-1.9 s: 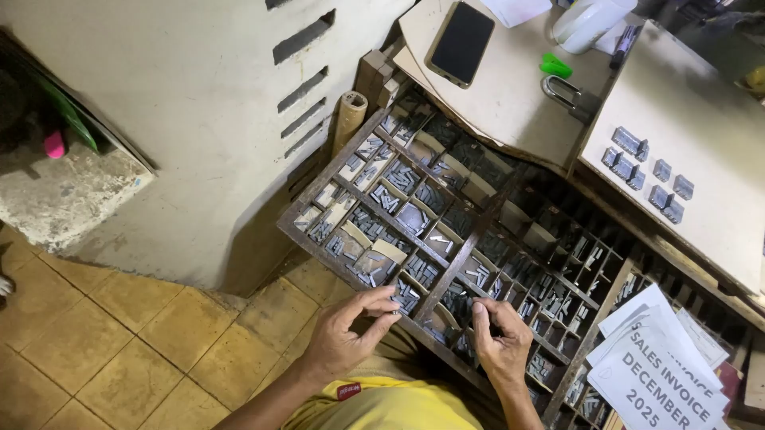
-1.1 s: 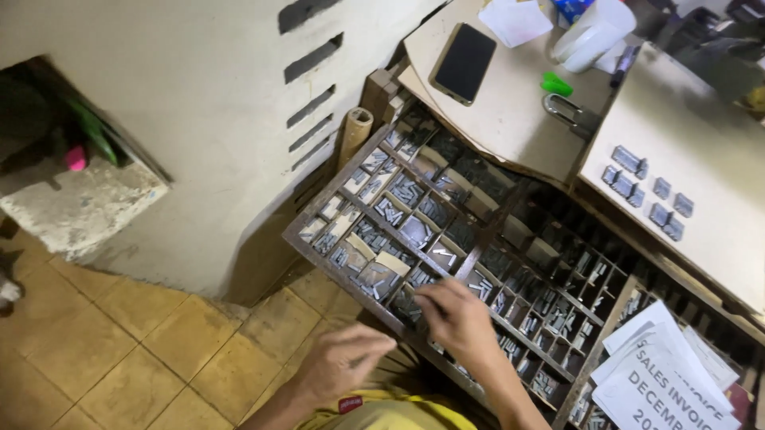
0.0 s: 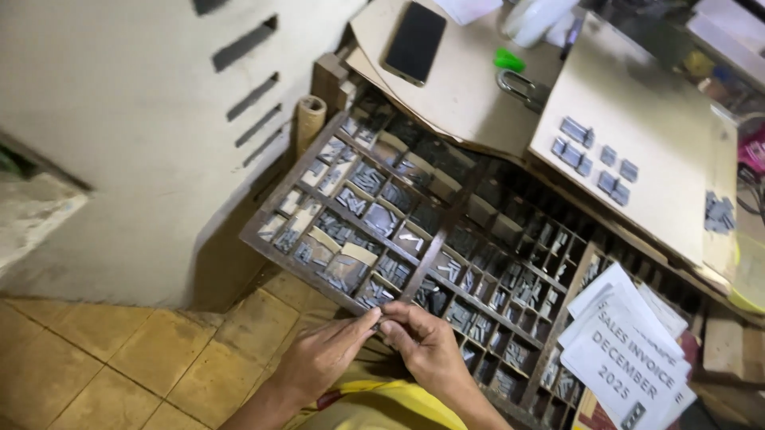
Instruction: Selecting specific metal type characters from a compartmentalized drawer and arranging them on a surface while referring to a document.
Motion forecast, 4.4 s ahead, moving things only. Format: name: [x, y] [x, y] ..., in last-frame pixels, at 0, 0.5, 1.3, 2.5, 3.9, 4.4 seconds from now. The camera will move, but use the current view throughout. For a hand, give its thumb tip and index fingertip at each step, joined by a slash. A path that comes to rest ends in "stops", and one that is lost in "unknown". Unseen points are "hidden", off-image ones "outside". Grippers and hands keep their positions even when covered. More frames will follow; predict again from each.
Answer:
short line of metal type: [380, 317] [367, 315] hidden [482, 365] [427, 334] [433, 336]
right hand: [385, 325]/[376, 313] [426, 335]/[418, 325] [490, 360]/[484, 355] [490, 378]/[500, 361] [487, 304]/[482, 285] [491, 302]/[487, 303]

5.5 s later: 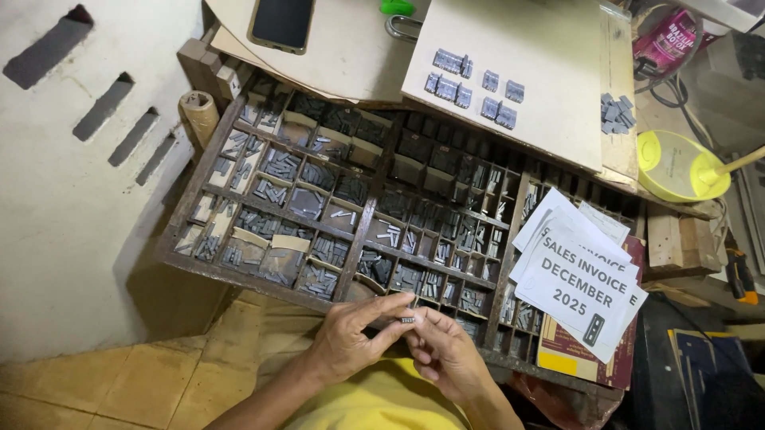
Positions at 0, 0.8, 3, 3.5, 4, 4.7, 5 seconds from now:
short line of metal type: [409, 319] [403, 317] [548, 94] stops
right hand: [415, 317]/[409, 325] [414, 326]/[412, 317] [565, 201]/[558, 209] [502, 304]/[499, 309] [505, 308]/[500, 327] [524, 310]/[513, 320] [597, 332]/[609, 329]

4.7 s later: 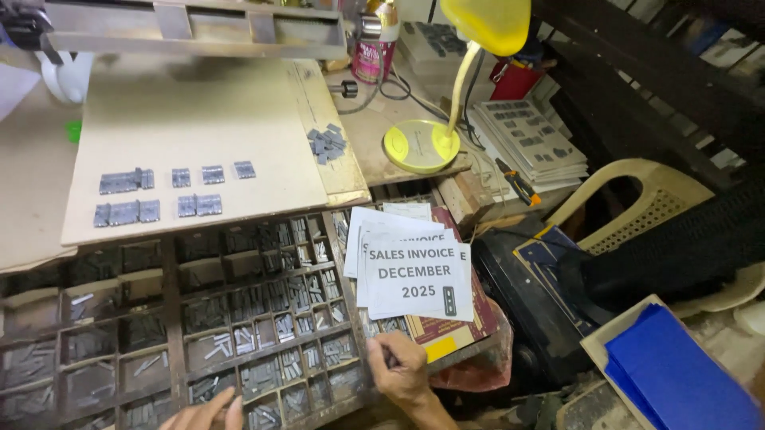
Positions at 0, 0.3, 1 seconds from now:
stack of sales invoice sheets: [412, 269] [412, 269] [427, 275]
dark metal bar with holes: [449, 301] [455, 299] [464, 306]
left hand: [244, 404]/[238, 390] [349, 295]/[333, 258] [386, 264]/[383, 237]
right hand: [375, 340]/[374, 354] [450, 309]/[459, 298] [464, 311]/[462, 294]

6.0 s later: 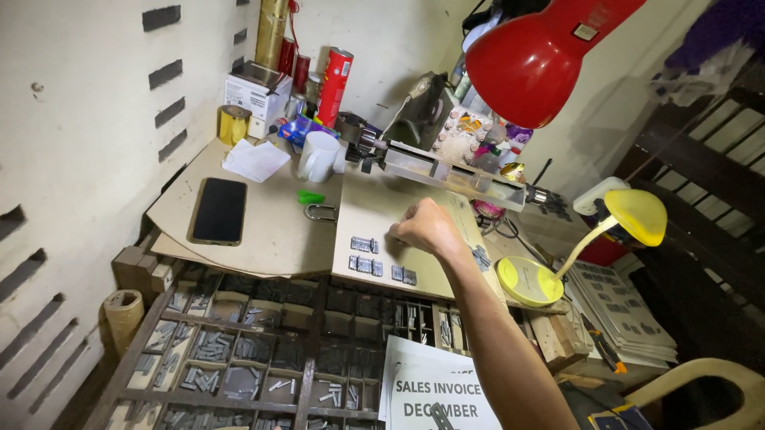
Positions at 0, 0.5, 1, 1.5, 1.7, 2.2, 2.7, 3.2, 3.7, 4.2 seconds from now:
small printed paper slip: hidden [496, 346] [496, 346] [496, 346] [494, 344] [501, 377] outside outside stops
right hand: [398, 234]/[400, 237] [487, 296]/[485, 314] outside/[506, 422] [505, 409]/[510, 391] [531, 350]/[536, 340] [524, 366]/[514, 365] outside/[455, 420] [457, 423]/[448, 422] stops

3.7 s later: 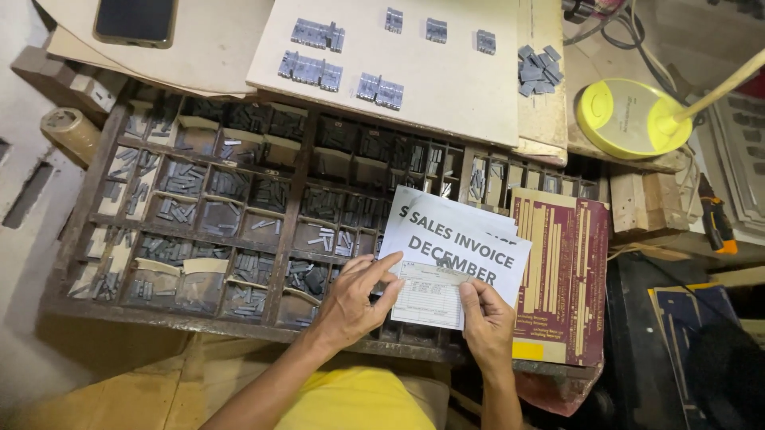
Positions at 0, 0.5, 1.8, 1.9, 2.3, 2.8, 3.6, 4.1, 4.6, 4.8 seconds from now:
small printed paper slip: [429, 296] [430, 297] [439, 267] [440, 265] [441, 280] stops
left hand: [401, 287]/[399, 254] [401, 287]/[399, 255] [389, 267]/[389, 248] [390, 270]/[390, 250] [397, 287]/[401, 269] stops

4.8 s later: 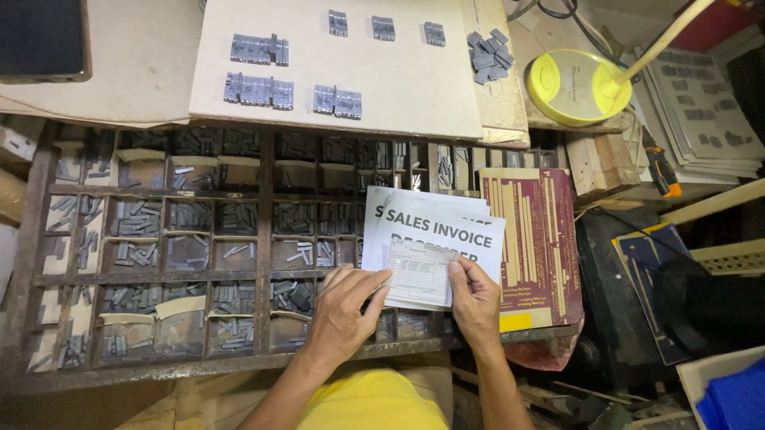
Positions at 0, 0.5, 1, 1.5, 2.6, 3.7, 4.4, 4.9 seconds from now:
dark metal bar with holes: hidden hidden hidden hidden [445, 262] [474, 273] [476, 259] [465, 264]
small printed paper slip: [421, 274] [421, 274] [421, 273] [420, 273] [395, 292] [395, 313] [426, 245] [438, 267]
left hand: [388, 291]/[388, 273] [388, 291]/[388, 273] [387, 290]/[389, 273] [387, 291]/[388, 273] [376, 279]/[373, 254] [369, 298]/[366, 263] [414, 223]/[418, 192] [427, 242]/[434, 206]
right hand: [452, 269]/[442, 259] [452, 269]/[441, 260] [451, 269]/[442, 258] [451, 269]/[442, 258] [450, 280]/[453, 260] [476, 282]/[475, 273] [487, 272]/[485, 259] [482, 270]/[488, 246]

